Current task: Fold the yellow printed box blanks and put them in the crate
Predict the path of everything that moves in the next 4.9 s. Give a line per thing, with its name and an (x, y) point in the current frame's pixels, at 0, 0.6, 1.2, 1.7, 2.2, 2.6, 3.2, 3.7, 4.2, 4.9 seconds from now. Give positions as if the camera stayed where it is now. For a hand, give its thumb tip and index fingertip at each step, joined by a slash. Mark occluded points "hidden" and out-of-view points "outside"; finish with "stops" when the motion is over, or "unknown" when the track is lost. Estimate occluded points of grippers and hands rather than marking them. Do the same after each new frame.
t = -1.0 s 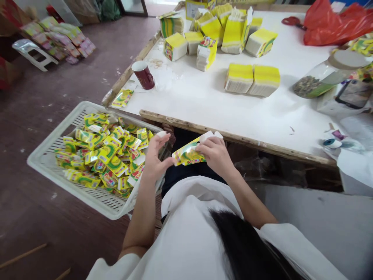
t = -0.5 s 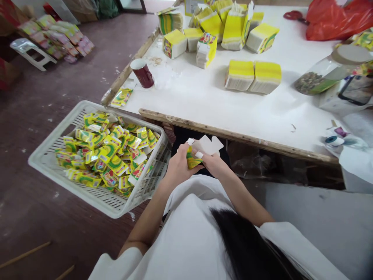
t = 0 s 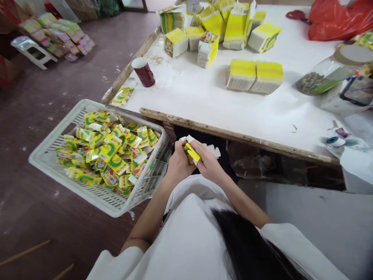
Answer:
yellow printed box blank: (192, 152) (191, 151) (109, 156) stops
yellow printed box blank: hidden hidden (193, 153) (193, 151) (182, 149) (180, 149) (190, 147) (198, 153) (192, 152) (169, 141)
left hand: (195, 161)/(186, 140) (195, 161)/(191, 142) (151, 143)/(154, 140) (168, 146)/(169, 141) (173, 145)/(181, 135) (174, 150)/(179, 142) (192, 163)/(183, 141) (193, 165)/(193, 148) (189, 162)/(187, 146) (175, 149)/(164, 137)
right hand: (194, 157)/(187, 140) (196, 158)/(194, 154) (203, 159)/(204, 153) (205, 155)/(209, 154) (189, 162)/(196, 158) (189, 162)/(188, 152) (196, 151)/(189, 148) (202, 147)/(190, 136) (192, 154)/(190, 136) (197, 154)/(197, 139)

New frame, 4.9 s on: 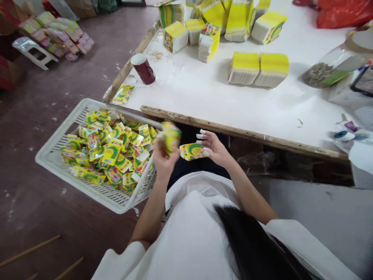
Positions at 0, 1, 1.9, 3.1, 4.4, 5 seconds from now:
yellow printed box blank: (170, 138) (114, 139) stops
yellow printed box blank: (192, 151) (183, 147) (195, 147) (196, 150) (134, 149) (134, 149)
yellow printed box blank: hidden hidden hidden hidden (193, 150) (184, 148)
left hand: (176, 146)/(165, 134) (174, 146)/(184, 136) (161, 142)/(177, 131) (196, 161)/(191, 143) (165, 139)/(164, 139) (183, 145)/(184, 133)
right hand: (199, 150)/(199, 136) (196, 157)/(204, 154) (208, 142)/(199, 145) (204, 146)/(199, 131) (204, 155)/(204, 150) (200, 156)/(203, 154)

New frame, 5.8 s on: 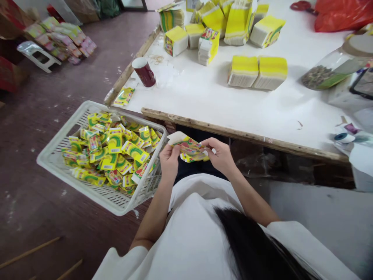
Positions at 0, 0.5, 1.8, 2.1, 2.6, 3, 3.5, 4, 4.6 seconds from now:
yellow printed box blank: (186, 145) (197, 161) (198, 153) (196, 149) (192, 148) (96, 139) stops
yellow printed box blank: hidden hidden hidden hidden hidden (194, 151) (195, 150) (172, 152) (185, 149)
left hand: (174, 144)/(177, 138) (203, 160)/(204, 156) (200, 167)/(197, 148) (195, 160)/(189, 143) (197, 159)/(189, 144) (146, 141)/(148, 139) (167, 145)/(165, 141) (174, 149)/(185, 139) (183, 147)/(184, 144)
right hand: (207, 147)/(200, 147) (201, 144)/(204, 131) (195, 152)/(188, 143) (202, 150)/(195, 136) (197, 156)/(193, 145) (205, 155)/(206, 149) (205, 156)/(208, 154) (192, 169)/(195, 156) (200, 152)/(197, 149)

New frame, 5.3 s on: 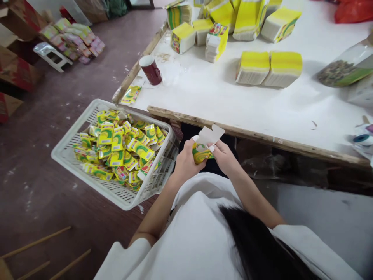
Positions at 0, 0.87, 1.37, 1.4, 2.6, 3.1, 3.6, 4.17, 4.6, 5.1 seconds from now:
yellow printed box blank: (205, 146) (196, 150) (127, 139) stops
yellow printed box blank: hidden hidden (199, 151) (199, 151) (186, 148) (199, 150) (206, 150) (199, 152) (200, 151) (131, 148)
left hand: (205, 160)/(196, 140) (199, 159)/(193, 142) (145, 142)/(154, 139) (148, 141)/(157, 139) (182, 148)/(191, 145) (196, 160)/(183, 130) (205, 163)/(200, 145) (199, 159)/(195, 143) (206, 161)/(196, 139) (170, 142)/(170, 142)
right hand: (205, 142)/(197, 136) (206, 154)/(198, 151) (210, 156)/(210, 149) (210, 156)/(211, 150) (191, 163)/(199, 153) (209, 148)/(202, 153) (203, 143)/(195, 140) (202, 153)/(195, 141) (202, 157)/(198, 144) (209, 156)/(211, 151)

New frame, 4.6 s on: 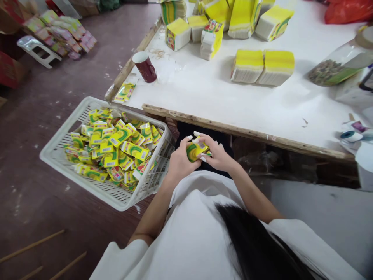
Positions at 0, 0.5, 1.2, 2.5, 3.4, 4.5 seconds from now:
yellow printed box blank: (196, 149) (126, 147) stops
yellow printed box blank: hidden (195, 149) (186, 148) (196, 143) (198, 146) (100, 142)
left hand: (203, 159)/(192, 137) (166, 140)/(166, 140) (183, 148)/(183, 135) (199, 157)/(179, 126) (196, 157)/(192, 136) (164, 138)/(167, 138)
right hand: (199, 155)/(195, 142) (205, 154)/(207, 149) (201, 157)/(203, 150) (206, 147)/(200, 152) (205, 147)/(196, 133) (206, 154)/(206, 150)

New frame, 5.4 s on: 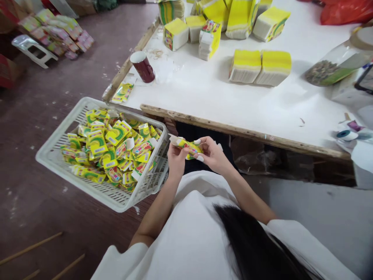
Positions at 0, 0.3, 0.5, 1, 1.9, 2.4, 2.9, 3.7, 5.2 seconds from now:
yellow printed box blank: (186, 146) (190, 147) (193, 146) (199, 148) (191, 152) (154, 136) (117, 135) stops
yellow printed box blank: hidden hidden hidden hidden hidden (192, 149) (193, 149) (177, 147) (201, 145)
left hand: (188, 146)/(184, 142) (174, 148)/(170, 132) (198, 164)/(186, 135) (200, 159)/(191, 143) (193, 162)/(189, 147) (160, 144)/(158, 133) (188, 146)/(183, 143) (161, 145)/(179, 143) (199, 155)/(193, 142)
right hand: (191, 155)/(195, 146) (206, 146)/(197, 146) (199, 152)/(190, 151) (203, 141)/(187, 143) (197, 155)/(189, 148) (197, 151)/(198, 139) (205, 154)/(204, 150) (188, 160)/(190, 151) (195, 141)/(189, 135)

